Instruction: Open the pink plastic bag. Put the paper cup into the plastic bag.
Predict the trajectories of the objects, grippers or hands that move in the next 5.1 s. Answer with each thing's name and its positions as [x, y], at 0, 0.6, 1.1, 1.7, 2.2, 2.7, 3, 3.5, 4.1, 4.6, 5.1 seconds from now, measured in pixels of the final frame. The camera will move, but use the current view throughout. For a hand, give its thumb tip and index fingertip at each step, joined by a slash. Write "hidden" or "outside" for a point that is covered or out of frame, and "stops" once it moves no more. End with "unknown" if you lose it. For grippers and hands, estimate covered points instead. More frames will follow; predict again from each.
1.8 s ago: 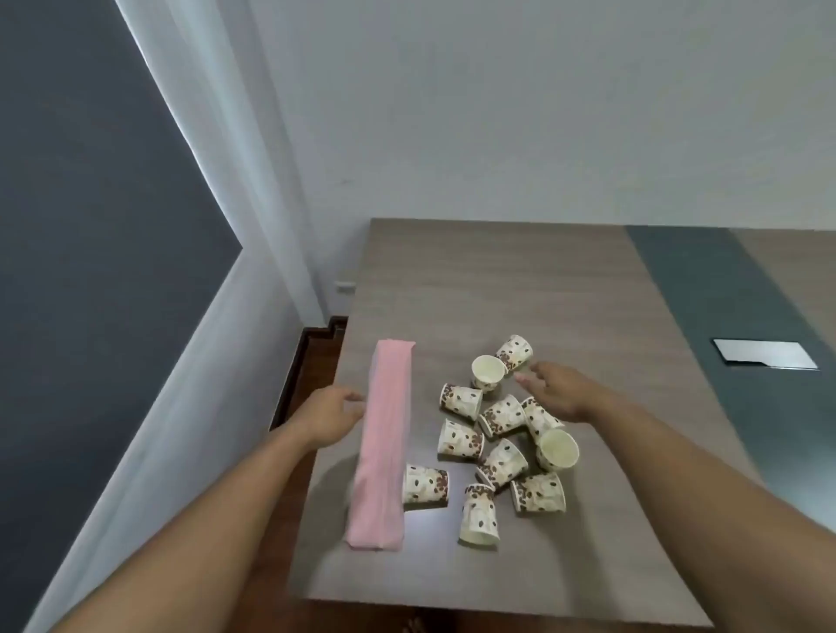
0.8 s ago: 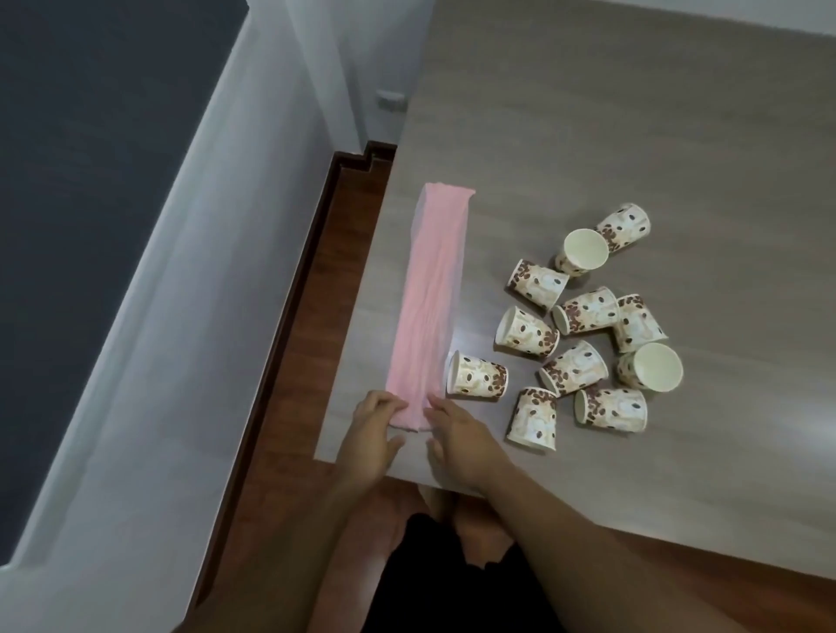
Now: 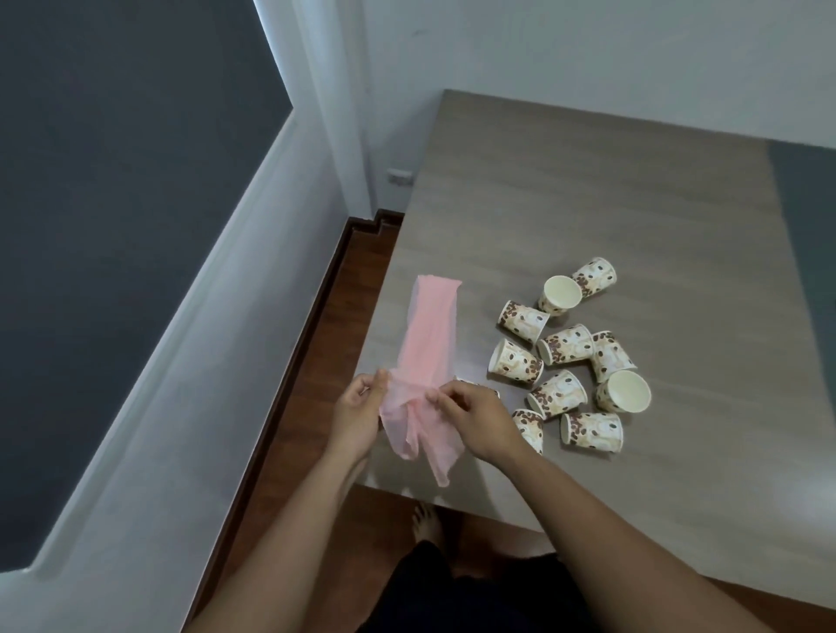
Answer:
pink plastic bag: [426, 376] [453, 452] [431, 425] [394, 421] [404, 432] [425, 410] [451, 386] [429, 388] [444, 415] [459, 406] [471, 397]
patterned paper cup: [483, 390] hidden hidden hidden [477, 395] [444, 360] [439, 380] [429, 417] [431, 440] [457, 441] hidden
patterned paper cup: [528, 429] [528, 429] [528, 429] [528, 429] [528, 429] [528, 429] [528, 429] [528, 429] [530, 438] [529, 395] [482, 429]
left hand: [383, 371]/[391, 396] [442, 398]/[434, 409] [333, 372]/[328, 382] [318, 368]/[311, 416] [325, 360]/[330, 400] [388, 323]/[406, 341] [387, 320]/[402, 345] [373, 339]/[388, 362] [387, 389]/[381, 427] [432, 353]/[429, 393] [442, 349]/[445, 392]
right hand: [432, 391]/[431, 408] [446, 358]/[444, 377] [516, 362]/[510, 360] [482, 412]/[477, 389] [472, 418]/[484, 384] [437, 366]/[449, 359] [439, 403]/[452, 430] [557, 392]/[555, 407] [517, 444]/[536, 459] [531, 416]/[535, 401] [476, 403]/[472, 418]

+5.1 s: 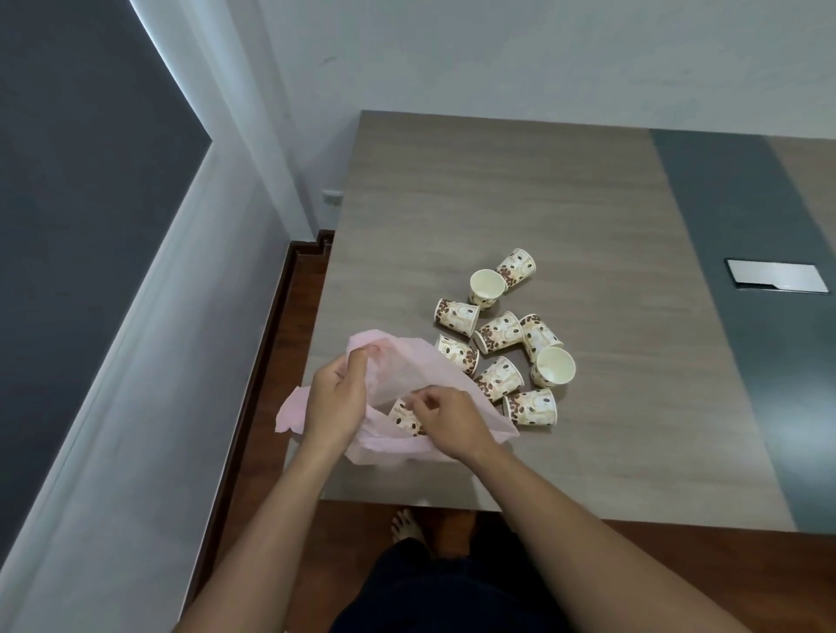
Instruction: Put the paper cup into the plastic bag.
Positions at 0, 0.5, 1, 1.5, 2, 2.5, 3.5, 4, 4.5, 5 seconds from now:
pink plastic bag: [396, 389] [419, 398] [422, 412] [424, 397] [443, 408] [475, 410] [464, 387] [490, 394] [499, 388] [474, 385]
patterned paper cup: [406, 416] [410, 421] [415, 426] [426, 424] [437, 423] [464, 413] [478, 408] [484, 406] [496, 404] [497, 404]
patterned paper cup: [530, 407] [531, 407] [530, 404] [416, 416] hidden hidden hidden hidden hidden hidden
patterned paper cup: [498, 378] [498, 378] [498, 378] [498, 378] [516, 387] [516, 395] [438, 389] hidden hidden hidden
patterned paper cup: [553, 367] [553, 367] [553, 367] [553, 367] [553, 367] [553, 367] [553, 367] [553, 367] [552, 371] [462, 382]
left hand: [362, 349]/[366, 387] [360, 362]/[359, 396] [362, 376]/[350, 420] [386, 351]/[395, 387] [395, 359]/[407, 386] [421, 360]/[438, 382] [429, 341]/[445, 358] [427, 338]/[439, 358] [446, 326]/[459, 337] [440, 321]/[453, 351]
right hand: [409, 396]/[409, 412] [534, 397]/[552, 392] [561, 382]/[551, 411] [401, 434]/[410, 436] [506, 386]/[501, 401] [525, 405]/[520, 413] [456, 424]/[454, 431] [530, 355]/[530, 370] [561, 358]/[564, 375] [481, 367]/[483, 378]

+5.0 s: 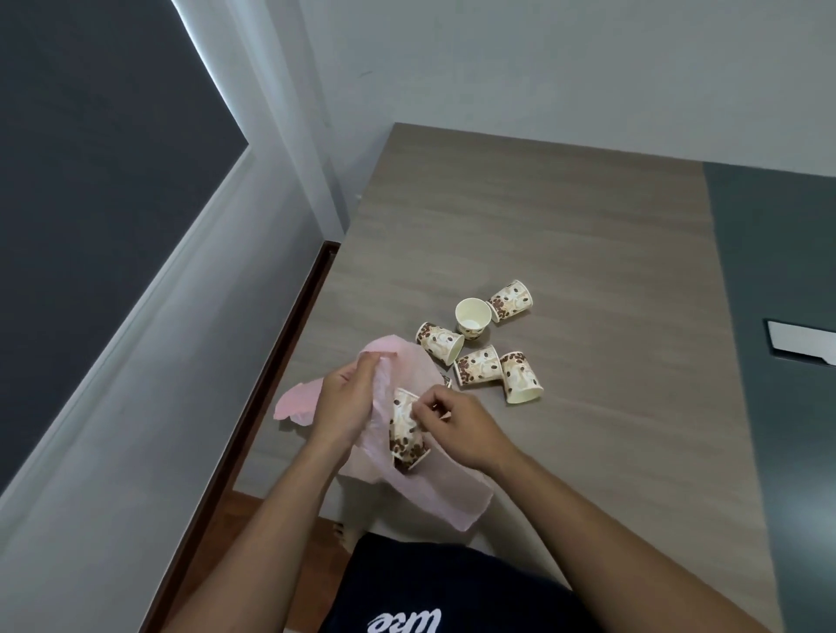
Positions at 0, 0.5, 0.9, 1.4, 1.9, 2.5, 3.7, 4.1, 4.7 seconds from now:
pink plastic bag: [398, 424] [385, 404] [411, 415] [410, 410] [400, 411] [375, 402] [391, 405] [399, 409] [376, 406]
patterned paper cup: [409, 450] [411, 438] [412, 429] [412, 427] [420, 434] hidden [414, 413] [418, 420] [408, 420]
patterned paper cup: [520, 377] [520, 377] [517, 369] [523, 365] [419, 406] [383, 416] hidden hidden hidden
patterned paper cup: [478, 367] [478, 367] [478, 367] [478, 367] [478, 367] [478, 367] [487, 370] [425, 378] [364, 435]
left hand: [375, 354]/[385, 386] [365, 348]/[377, 383] [351, 365]/[366, 389] [343, 352]/[361, 365] [357, 335]/[360, 371] [363, 350]/[388, 359] [332, 382]/[341, 360] [328, 390]/[341, 335] [309, 386]/[333, 347]
right hand: [418, 405]/[419, 417] [391, 420]/[381, 420] [503, 371]/[502, 385] [528, 372]/[520, 383] [444, 382]/[442, 397] [383, 394]/[377, 389] [489, 367]/[480, 377] [459, 350]/[453, 379] [364, 442]/[378, 455]

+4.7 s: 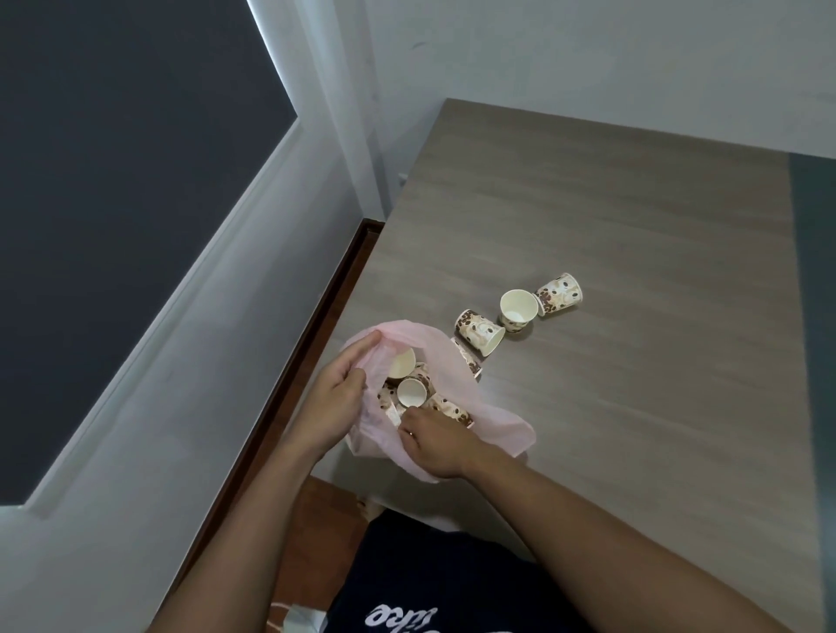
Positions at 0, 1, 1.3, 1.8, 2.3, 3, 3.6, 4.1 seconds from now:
pink plastic bag: [421, 395] [395, 401] [381, 402] [386, 392] [380, 366] [415, 348] [425, 348] [412, 334]
patterned paper cup: [468, 359] [455, 358] [450, 363] [409, 333] [383, 354] [387, 324] [395, 319] hidden
patterned paper cup: [479, 332] [479, 332] [479, 332] [479, 332] [479, 332] [478, 326] [475, 312] [415, 342]
left hand: [356, 370]/[381, 333] [342, 399]/[353, 361] [323, 406]/[342, 354] [359, 357]/[373, 300] [351, 336]/[385, 301] [366, 320]/[390, 281] [382, 310]/[402, 266] [392, 312]/[413, 271]
right hand: [403, 428]/[415, 442] [450, 378]/[466, 359] [446, 383]/[464, 372] [427, 354]/[414, 352] [377, 370]/[394, 355] [482, 330]/[476, 331] [507, 290]/[492, 305] [407, 340]/[402, 356]

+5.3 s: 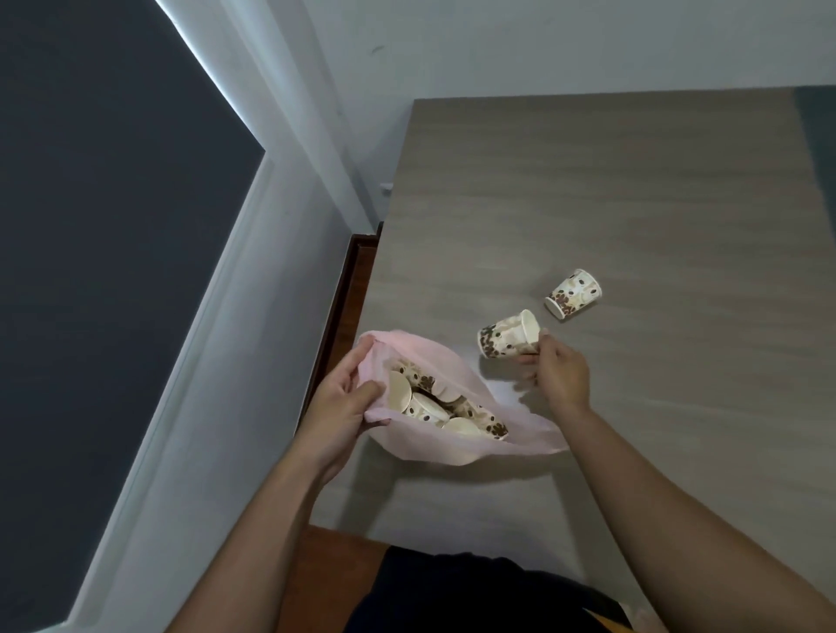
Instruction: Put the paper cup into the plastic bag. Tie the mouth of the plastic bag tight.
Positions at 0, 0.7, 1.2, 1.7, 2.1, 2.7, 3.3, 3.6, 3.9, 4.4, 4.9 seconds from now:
pink plastic bag: [438, 405] [451, 389] [471, 393] [462, 397] [465, 403] [428, 447] [443, 392] [436, 394] [438, 392] [452, 396] [443, 412]
patterned paper cup: [508, 335] [455, 399] hidden hidden hidden hidden hidden hidden hidden hidden hidden
patterned paper cup: [573, 294] [573, 294] [573, 294] [556, 302] [492, 346] [417, 427] hidden hidden hidden hidden hidden
left hand: [379, 388]/[375, 337] [424, 374]/[427, 322] [429, 370]/[432, 318] [407, 387]/[406, 334] [406, 389]/[410, 333] [389, 396]/[411, 350] [297, 388]/[333, 376] [299, 354]/[316, 326] [299, 325]/[327, 350] [343, 357]/[356, 346] [306, 320]/[325, 319]
right hand: [545, 334]/[526, 355] [437, 416]/[443, 443] [567, 300]/[553, 316] [559, 305]/[556, 310] [532, 328]/[521, 352] [405, 408]/[392, 445] [533, 394]/[556, 378] [565, 363]/[598, 375] [574, 357]/[598, 362] [602, 412]/[611, 393] [634, 376]/[642, 399]

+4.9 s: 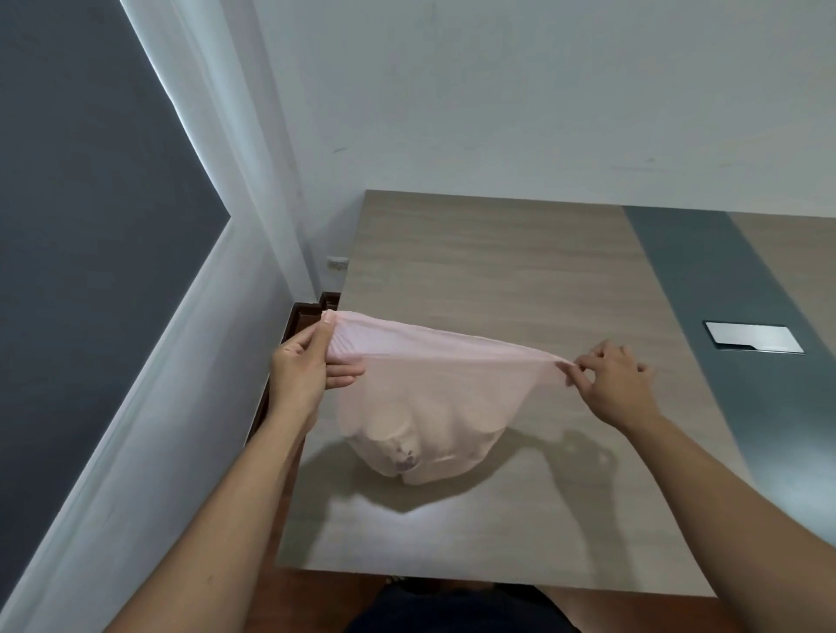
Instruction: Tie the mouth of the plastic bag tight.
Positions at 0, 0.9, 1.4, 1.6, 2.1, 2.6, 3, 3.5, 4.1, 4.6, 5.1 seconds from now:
pink plastic bag: [431, 398] [463, 361] [462, 425] [452, 446] [447, 451] [454, 413] [445, 392] [447, 393] [436, 436] [427, 427] [432, 442]
left hand: [328, 315]/[337, 319] [315, 306]/[352, 312] [469, 413]/[464, 346] [508, 444]/[486, 394] [472, 402]/[462, 423] [355, 337]/[387, 343] [377, 377]/[388, 366] [353, 303]/[387, 341] [393, 325]/[419, 336] [392, 317]/[413, 351] [423, 352]/[438, 376]
right hand: [564, 364]/[572, 384] [619, 305]/[589, 312] [549, 295]/[551, 321] [504, 314]/[510, 340] [467, 372]/[464, 343] [534, 331]/[529, 354] [524, 304]/[519, 329] [533, 310]/[535, 340] [494, 335]/[484, 335] [459, 335]/[444, 334] [440, 373]/[432, 372]

